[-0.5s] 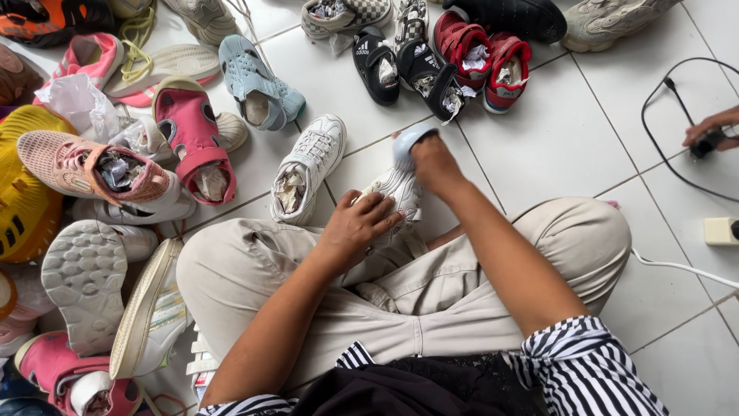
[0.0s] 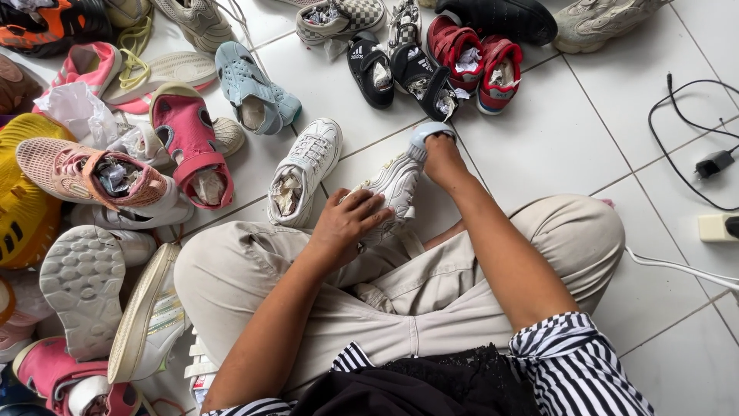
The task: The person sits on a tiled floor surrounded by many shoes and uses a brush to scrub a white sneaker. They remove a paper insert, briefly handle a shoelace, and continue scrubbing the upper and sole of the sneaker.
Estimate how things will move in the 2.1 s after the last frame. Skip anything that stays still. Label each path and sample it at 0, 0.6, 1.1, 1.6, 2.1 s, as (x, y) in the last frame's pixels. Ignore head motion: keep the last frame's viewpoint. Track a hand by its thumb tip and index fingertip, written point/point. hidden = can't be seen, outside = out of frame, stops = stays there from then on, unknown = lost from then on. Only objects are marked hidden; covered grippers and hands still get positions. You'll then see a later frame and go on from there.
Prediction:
white sneaker: (390, 192) (388, 183) (350, 161) (366, 167) (360, 168)
light blue scrub brush: (428, 135) (444, 141) (354, 201) (350, 193) (357, 201)
left hand: (361, 227)/(392, 211) (354, 228)/(387, 193) (331, 170)/(325, 176) (322, 168)/(336, 185) (317, 177)/(334, 192)
right hand: (433, 152)/(429, 148) (443, 159)/(445, 148) (343, 212)/(321, 199) (343, 196)/(324, 184) (339, 208)/(336, 199)

